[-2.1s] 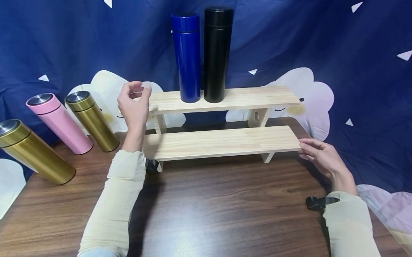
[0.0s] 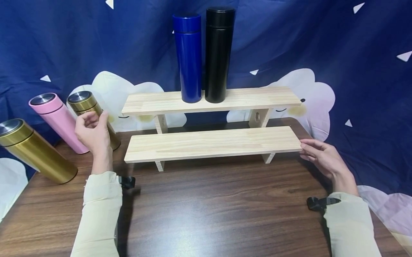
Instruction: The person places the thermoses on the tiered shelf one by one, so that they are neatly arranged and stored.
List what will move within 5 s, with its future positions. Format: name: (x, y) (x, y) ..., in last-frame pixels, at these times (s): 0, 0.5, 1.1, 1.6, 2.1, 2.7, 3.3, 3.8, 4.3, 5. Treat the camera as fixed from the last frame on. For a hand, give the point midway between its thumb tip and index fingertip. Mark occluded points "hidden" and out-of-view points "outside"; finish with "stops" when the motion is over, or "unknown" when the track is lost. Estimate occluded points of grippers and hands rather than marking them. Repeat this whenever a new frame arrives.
gold thermos: (92, 114) (92, 114) (92, 114) (96, 119) (95, 119) (94, 120) (98, 117) (97, 116) (101, 113) (109, 110)
left hand: (107, 112) (99, 118) (96, 117) (97, 115) (98, 116) (98, 117) (102, 112) (100, 110) (103, 108) (111, 105)

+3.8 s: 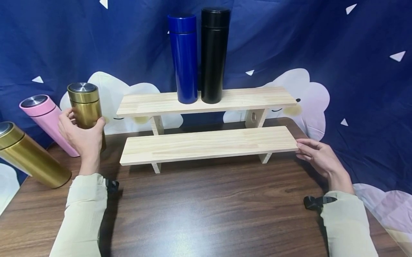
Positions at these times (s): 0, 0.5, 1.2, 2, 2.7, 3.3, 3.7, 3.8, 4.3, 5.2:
gold thermos: (89, 118) (90, 115) (99, 111) (106, 110) (110, 105) (114, 102) (120, 97) (120, 96) (125, 89) (134, 79)
left hand: (94, 112) (97, 110) (105, 106) (110, 103) (115, 99) (121, 96) (126, 91) (127, 90) (132, 83) (140, 72)

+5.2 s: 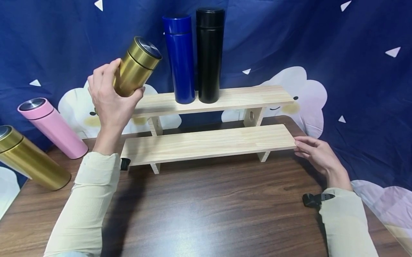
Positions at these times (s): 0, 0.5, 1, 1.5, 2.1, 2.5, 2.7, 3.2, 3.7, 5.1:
gold thermos: (129, 80) (129, 73) (124, 68) (126, 66) (132, 63) (136, 62) (140, 61) stops
left hand: (136, 73) (134, 67) (129, 61) (130, 59) (137, 57) (141, 56) (144, 55) (146, 53) (146, 53) (94, 93)

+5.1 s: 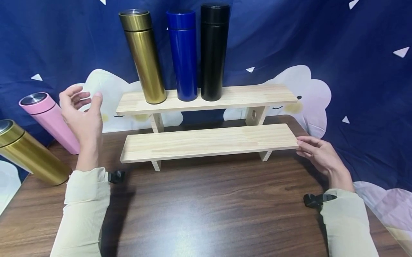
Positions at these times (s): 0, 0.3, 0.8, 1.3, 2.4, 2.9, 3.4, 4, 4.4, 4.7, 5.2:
gold thermos: (31, 153) (31, 153) (31, 153) (31, 153) (31, 153) (31, 152) (31, 152) (34, 151) (40, 147) (43, 146) (57, 143)
left hand: (96, 89) (78, 101) (51, 120) (28, 137) (23, 151) (28, 148) (29, 148) (33, 144) (40, 140) (44, 137) (58, 132)

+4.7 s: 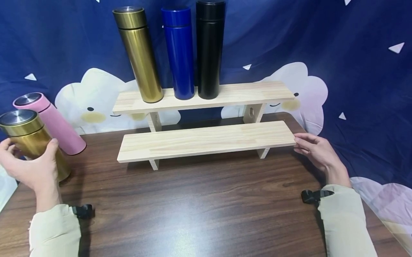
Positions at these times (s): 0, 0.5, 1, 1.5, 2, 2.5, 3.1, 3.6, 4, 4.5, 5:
gold thermos: (37, 146) (52, 143) (64, 136) (73, 133) (79, 132) (90, 130) (104, 127) (117, 123) (125, 121) (141, 118) (156, 115)
left hand: (39, 137) (53, 133) (67, 127) (79, 126) (85, 123) (95, 122) (106, 120) (122, 117) (132, 115) (149, 112) (166, 111)

